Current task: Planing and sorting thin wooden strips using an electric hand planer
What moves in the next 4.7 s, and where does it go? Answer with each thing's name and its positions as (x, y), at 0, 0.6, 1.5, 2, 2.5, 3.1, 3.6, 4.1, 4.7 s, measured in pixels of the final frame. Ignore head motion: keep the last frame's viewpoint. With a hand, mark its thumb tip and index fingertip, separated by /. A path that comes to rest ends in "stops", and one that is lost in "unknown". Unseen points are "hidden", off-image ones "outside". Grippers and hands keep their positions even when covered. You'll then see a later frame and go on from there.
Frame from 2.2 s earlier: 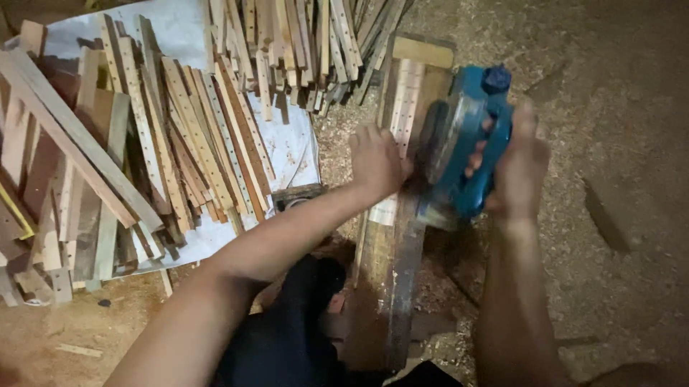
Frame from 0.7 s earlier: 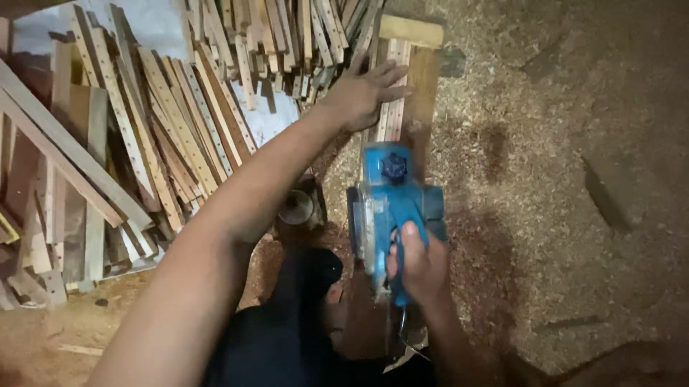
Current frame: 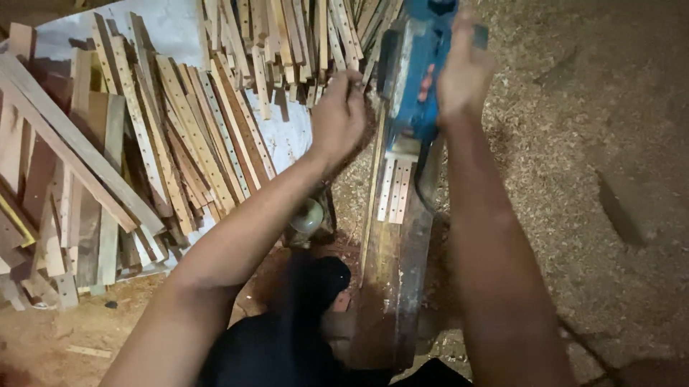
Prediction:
blue electric hand planer: (422, 67) (456, 125) (442, 134) (442, 134) (442, 134) (458, 197) (423, 265) (420, 229) (430, 157)
small bundle of pale drilled wooden strips: (396, 177) (374, 148) (372, 136) (379, 143) (377, 140) (397, 155) (411, 152) (408, 141) (420, 76)
left hand: (355, 95)/(361, 77) (372, 165)/(371, 159) (381, 167)/(369, 157) (377, 173)/(376, 161) (388, 145)/(380, 144) (407, 159)/(396, 142) (436, 127)/(435, 88) (439, 99)/(433, 93) (394, 48)/(413, 45)
right hand: (470, 14)/(440, 51) (514, 86)/(474, 109) (377, 210)/(379, 207) (361, 226)/(367, 210) (470, 164)/(463, 189) (503, 176)/(473, 178) (439, 281)/(419, 298) (438, 232)/(412, 244) (456, 137)/(425, 162)

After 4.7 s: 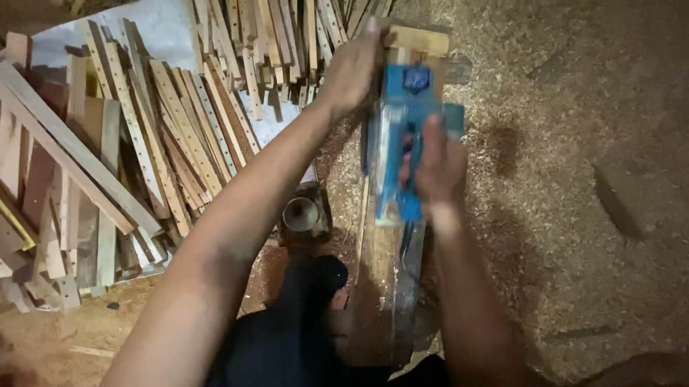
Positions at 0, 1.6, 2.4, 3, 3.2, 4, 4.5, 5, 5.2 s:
blue electric hand planer: (409, 140) (426, 244) (406, 227) (411, 78) (425, 99) (440, 196) (424, 248) (406, 191) (408, 143)
small bundle of pale drilled wooden strips: (398, 56) (404, 136) (401, 128) (386, 189) (386, 189) (368, 149) (401, 128) (400, 96) (397, 58)
left hand: (368, 28)/(390, 24) (394, 129)/(424, 117) (418, 99)/(424, 100) (349, 99)/(353, 83) (356, 134)/(360, 148) (380, 165)/(381, 132) (387, 134)/(418, 119) (385, 82)/(414, 66) (355, 74)/(364, 37)
right hand: (435, 117)/(406, 145) (452, 251)/(429, 258) (425, 227)/(407, 242) (451, 32)/(425, 72) (474, 42)/(448, 80) (480, 177)/(455, 200) (452, 256)/(428, 259) (425, 196)/(412, 210) (432, 125)/(413, 150)

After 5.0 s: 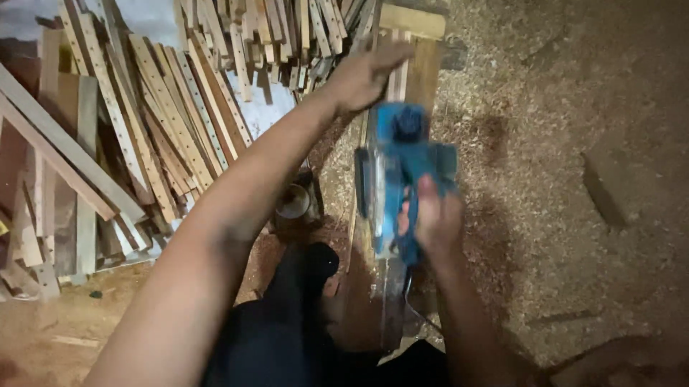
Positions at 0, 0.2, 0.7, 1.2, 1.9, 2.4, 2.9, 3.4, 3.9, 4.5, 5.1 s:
blue electric hand planer: (402, 183) (405, 134) (389, 52) (424, 131) (410, 144) (410, 144) (441, 149) (428, 142) (424, 160) (436, 186) (445, 187)
small bundle of pale drilled wooden strips: (396, 86) (394, 46) (394, 46) (370, 153) (266, 48) hidden hidden hidden hidden hidden hidden
small oil cup in square wooden holder: (293, 201) (293, 201) (293, 201) (293, 201) (293, 201) (293, 201) (313, 227) (325, 185) (328, 163) (286, 245) (286, 245)
left hand: (381, 72)/(411, 55) (351, 62)/(360, 23) (329, 116)/(336, 105) (377, 179)/(361, 175) (285, 72)/(272, 82) (287, 155)/(293, 150) (301, 242)/(300, 205) (328, 220)/(324, 158) (343, 192)/(325, 166) (352, 236)/(372, 190) (355, 312)/(381, 245)
right hand: (421, 187)/(407, 202) (429, 115)/(410, 141) outside/(418, 30) (480, 91)/(447, 109) (276, 106)/(280, 83) (314, 158)/(323, 130) (452, 149)/(467, 146) (466, 109)/(445, 139) (466, 139)/(451, 144) (525, 234)/(473, 237) (523, 233)/(473, 235)

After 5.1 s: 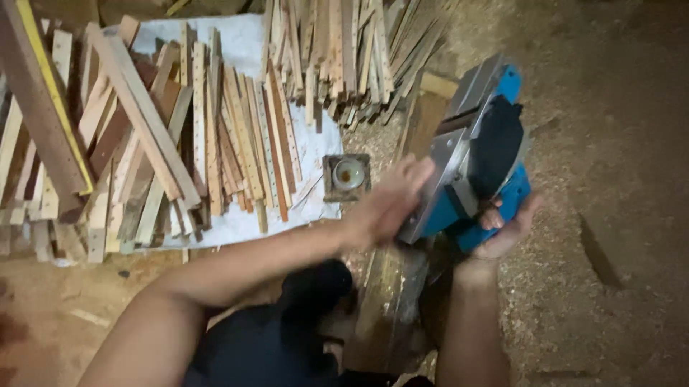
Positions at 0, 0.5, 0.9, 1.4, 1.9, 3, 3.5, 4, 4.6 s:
blue electric hand planer: (476, 156) (446, 180) (458, 143) (445, 138) (425, 139) stops
small oil cup in square wooden holder: (347, 175) (348, 175) (348, 175) (355, 213) (328, 208) stops
bunch of tan and reddish wooden strips: (258, 144) (258, 144) (258, 144) (258, 144) (258, 144) (258, 144) (257, 138) (253, 139) (228, 144)
left hand: (404, 223)/(430, 173) (407, 80)/(442, 84) (362, 190)/(351, 161) (360, 217)/(358, 179) (260, 168)/(235, 156) (254, 179)/(248, 183) (264, 185)/(220, 194) (269, 174)/(255, 194) (210, 141)/(235, 152)
right hand: (541, 194)/(500, 187) (527, 202)/(477, 186) (475, 122)/(472, 139) (470, 116)/(471, 126) (272, 200)/(276, 188) (271, 184)/(275, 173) (266, 178)/(305, 164) (255, 172)/(282, 172) (235, 211)/(252, 189)

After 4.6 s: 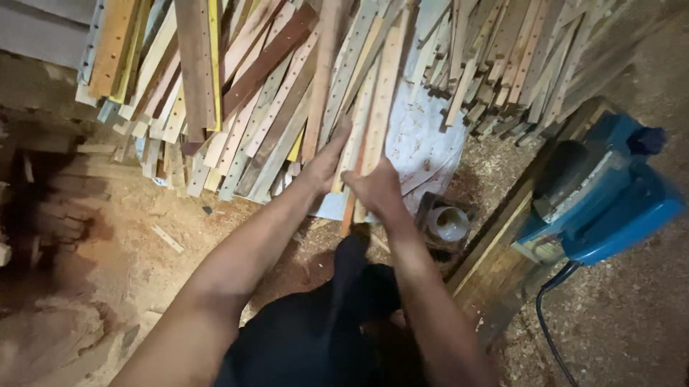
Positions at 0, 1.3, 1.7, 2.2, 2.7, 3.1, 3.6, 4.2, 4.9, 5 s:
bunch of tan and reddish wooden strips: (368, 113) (388, 108) (392, 136) stops
light tan drilled wooden strip: hidden (362, 120) (372, 118) (379, 120) (382, 127) (400, 141) (397, 122) (402, 113) (359, 107) (328, 116)
grey drilled wooden strip: hidden hidden hidden hidden hidden hidden (360, 85) (355, 92) (336, 108) (317, 120)
left hand: (359, 106)/(359, 118) (355, 119)/(364, 139) (369, 132)/(369, 139) (376, 145)/(366, 146) (380, 139)/(378, 156) (364, 152)/(368, 153) (363, 115)/(348, 132) (358, 111)/(346, 101) (353, 135)/(328, 121) (346, 151)/(319, 135)
right hand: (338, 179)/(358, 161) (370, 157)/(388, 141) (385, 162)/(394, 154) (390, 173)/(387, 181) (385, 169)/(381, 172) (420, 184)/(416, 191) (393, 185)/(391, 187) (396, 174)/(395, 174) (357, 191)/(357, 187) (339, 199)/(337, 190)

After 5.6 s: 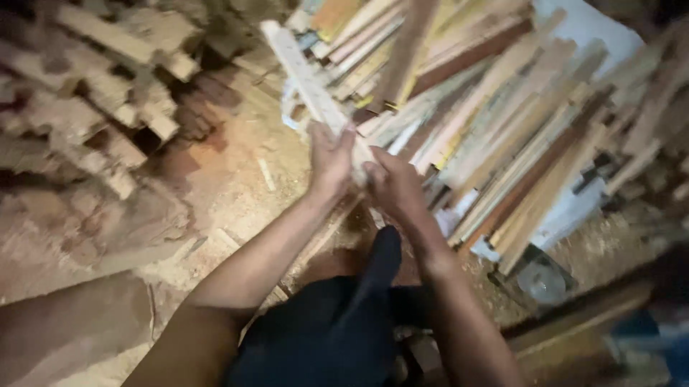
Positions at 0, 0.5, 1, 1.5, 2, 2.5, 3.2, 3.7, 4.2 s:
light tan drilled wooden strip: (323, 102) (324, 100) (370, 122) (361, 133) (363, 126) (343, 95) hidden hidden hidden
grey drilled wooden strip: (318, 105) (321, 104) (365, 122) (355, 136) (335, 131) hidden hidden hidden hidden
bundle of brown and yellow wooden slats: (407, 52) (407, 52) (407, 52) (407, 52) (459, 23) (315, 111) (284, 118) stops
bundle of orange, cream and yellow wooden slats: (339, 16) (339, 16) (339, 16) (339, 16) (339, 16) (339, 16) outside outside (322, 94)
left hand: (349, 124)/(329, 121) (357, 117)/(348, 122) (394, 133)/(387, 140) (372, 130)/(359, 140) (349, 124)/(345, 129) (317, 132)/(325, 129) outside (422, 52)/(390, 47) (354, 181)/(337, 172)
right hand: (361, 171)/(360, 154) (365, 163)/(373, 137) (413, 192)/(421, 161) (438, 70)/(477, 87) (413, 126)/(451, 84) (349, 131)/(362, 137) (415, 3)/(439, 45) (433, 30)/(423, 63) (345, 151)/(360, 124)

